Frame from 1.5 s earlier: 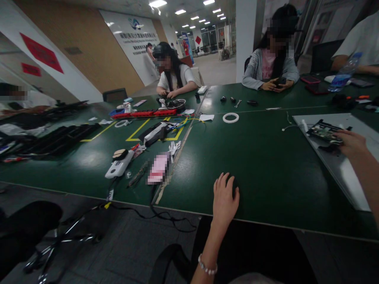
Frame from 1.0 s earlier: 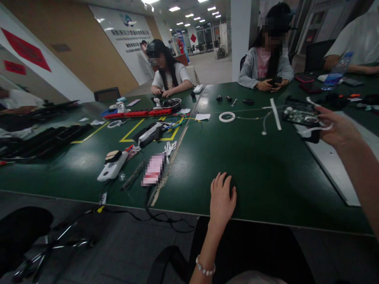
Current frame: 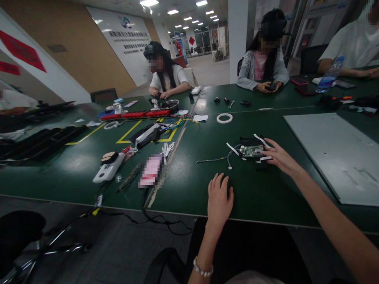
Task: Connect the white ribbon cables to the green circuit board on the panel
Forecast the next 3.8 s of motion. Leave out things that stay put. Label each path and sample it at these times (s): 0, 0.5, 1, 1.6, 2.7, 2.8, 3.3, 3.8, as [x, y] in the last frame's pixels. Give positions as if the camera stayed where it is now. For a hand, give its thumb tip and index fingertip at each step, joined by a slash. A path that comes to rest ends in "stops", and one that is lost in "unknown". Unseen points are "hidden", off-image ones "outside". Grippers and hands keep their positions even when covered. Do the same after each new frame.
green circuit board in black bracket: [253, 151] [254, 147] [246, 156] stops
white ribbon strip: [265, 159] [262, 155] [254, 165] [260, 165] [248, 178] [248, 170] [229, 158] [223, 157]
white ribbon strip: [261, 140] [263, 137] [254, 145] [257, 148] stops
white ribbon strip: [234, 150] [237, 148] [228, 156] stops
left hand: [230, 188]/[230, 178] [230, 188]/[232, 178] [238, 183]/[240, 177] [241, 185]/[244, 183] [241, 174]/[244, 182] [230, 166]/[237, 171] [240, 144]/[240, 147] [242, 147]/[245, 149]
right hand: [263, 152]/[265, 139] [263, 150]/[266, 137] [257, 160]/[257, 147] [264, 165]/[264, 161] [253, 178]/[255, 183] [256, 172]/[256, 177] [231, 161]/[237, 166] [229, 162]/[232, 170]

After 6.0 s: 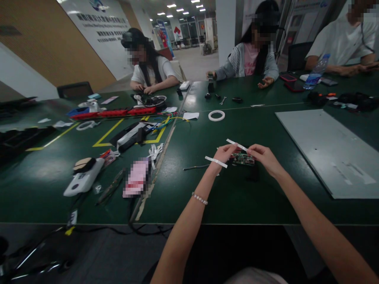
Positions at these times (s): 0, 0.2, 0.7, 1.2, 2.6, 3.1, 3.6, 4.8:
large grey metal panel: [329, 151] [329, 151] [329, 151] [329, 151] [332, 150] [328, 146] [309, 145] [272, 170]
white ribbon strip: [216, 162] [214, 160] [205, 156] [206, 157] [217, 158] [226, 150] [224, 151] [214, 149]
white ribbon strip: [237, 145] [231, 144] [212, 141] [211, 141] [217, 142] [228, 135] hidden hidden
white ribbon strip: [224, 155] [223, 154] [221, 151] [225, 144] [223, 144] [228, 142] [234, 140] hidden
left hand: [236, 144]/[241, 147] [233, 142]/[237, 144] [214, 137]/[207, 132] [212, 140]/[217, 135] [224, 149]/[224, 150] [233, 144]/[231, 144] [231, 141]/[230, 144] [222, 141]/[221, 147]
right hand: [248, 151]/[248, 153] [244, 155]/[243, 155] [223, 154]/[225, 153] [226, 144]/[229, 144] [297, 149]/[307, 146] [296, 149]/[301, 142] [286, 156]/[286, 146] [274, 196]/[261, 180]

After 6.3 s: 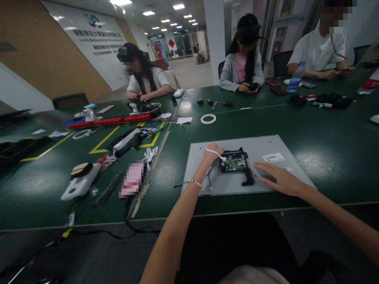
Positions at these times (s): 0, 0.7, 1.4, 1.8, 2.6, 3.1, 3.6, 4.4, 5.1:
white ribbon strip: [216, 153] [217, 155] [205, 155] [212, 164] [223, 159] [231, 160] [232, 160] [230, 158] [222, 157]
white ribbon strip: hidden hidden [215, 136] [231, 152] [226, 135] [237, 137] hidden hidden [237, 144]
white ribbon strip: hidden hidden [219, 139] [233, 142] [244, 146] [244, 148] [247, 151] stops
left hand: [221, 151]/[218, 154] [222, 151]/[220, 154] [220, 135]/[229, 137] [230, 138]/[243, 132] [231, 138]/[234, 134] [234, 148]/[240, 143] [236, 151]/[241, 147] [235, 150]/[241, 145] [240, 137]/[245, 135]
right hand: [264, 180]/[254, 165] [252, 172]/[247, 159] [250, 160]/[247, 151] [242, 151]/[240, 150] [250, 149]/[251, 150] [247, 150]/[247, 149] [254, 155]/[254, 151] [256, 162]/[253, 156] [263, 167]/[258, 160]

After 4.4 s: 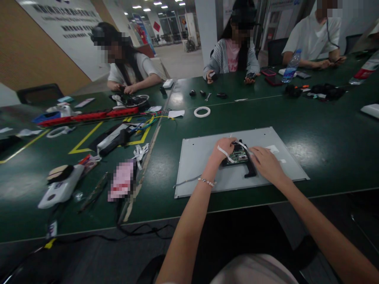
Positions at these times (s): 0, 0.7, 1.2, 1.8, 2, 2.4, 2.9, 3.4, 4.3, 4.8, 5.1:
white ribbon strip: [226, 154] [218, 154] [227, 197] [243, 211] [245, 214] [247, 214] [249, 214] [236, 208] [213, 164] stops
white ribbon strip: hidden [234, 140] [242, 160] [252, 166] [252, 166] [252, 167] [253, 168] [249, 170] stops
left hand: [231, 145]/[237, 140] [237, 132]/[242, 129] [242, 168]/[236, 149] [252, 183]/[251, 167] [254, 185]/[252, 170] [255, 185]/[250, 169] [254, 186]/[249, 169] [245, 179]/[243, 165] [207, 173]/[203, 159] [215, 169]/[216, 161] [215, 166]/[217, 160]
right hand: [253, 157]/[250, 151] [262, 162]/[255, 155] [250, 162]/[250, 160] [260, 163]/[258, 163] [259, 164]/[257, 163] [257, 164]/[256, 160] [266, 169]/[263, 163] [251, 214]/[245, 207] [219, 171]/[216, 169] [219, 174]/[215, 170] [221, 179]/[217, 173]

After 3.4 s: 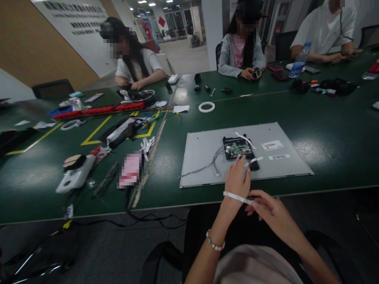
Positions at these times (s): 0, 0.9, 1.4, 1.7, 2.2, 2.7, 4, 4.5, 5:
green circuit board in black bracket: [238, 149] [238, 149] [238, 149] [238, 149] [238, 149] [238, 149] [247, 146] [259, 138] [271, 131]
large grey metal panel: [242, 153] [242, 153] [242, 153] [242, 153] [242, 153] [243, 154] [250, 152] [265, 147] [280, 142]
white ribbon strip: [238, 197] [217, 155] [217, 155] [217, 155] [220, 158] [220, 158] [227, 151] [240, 139] [251, 128]
white ribbon strip: [255, 161] [255, 161] [255, 161] [255, 161] [255, 161] [255, 161] [258, 160] [266, 152] [274, 145]
white ribbon strip: [246, 140] [246, 140] [246, 140] [246, 140] [246, 140] [246, 140] [256, 139] [270, 134] [284, 129]
left hand: [248, 171]/[246, 157] [210, 164]/[207, 150] [218, 161]/[219, 154] [218, 159]/[220, 153] [224, 163]/[215, 148] [224, 160]/[216, 148] [204, 173]/[198, 161] [205, 173]/[200, 162] [205, 174]/[202, 163]
right hand: [252, 202]/[247, 197] [222, 162]/[219, 160] [222, 165]/[218, 162] [224, 170]/[220, 164] [266, 166]/[262, 162] [280, 158]/[276, 151] [282, 164]/[278, 150] unknown

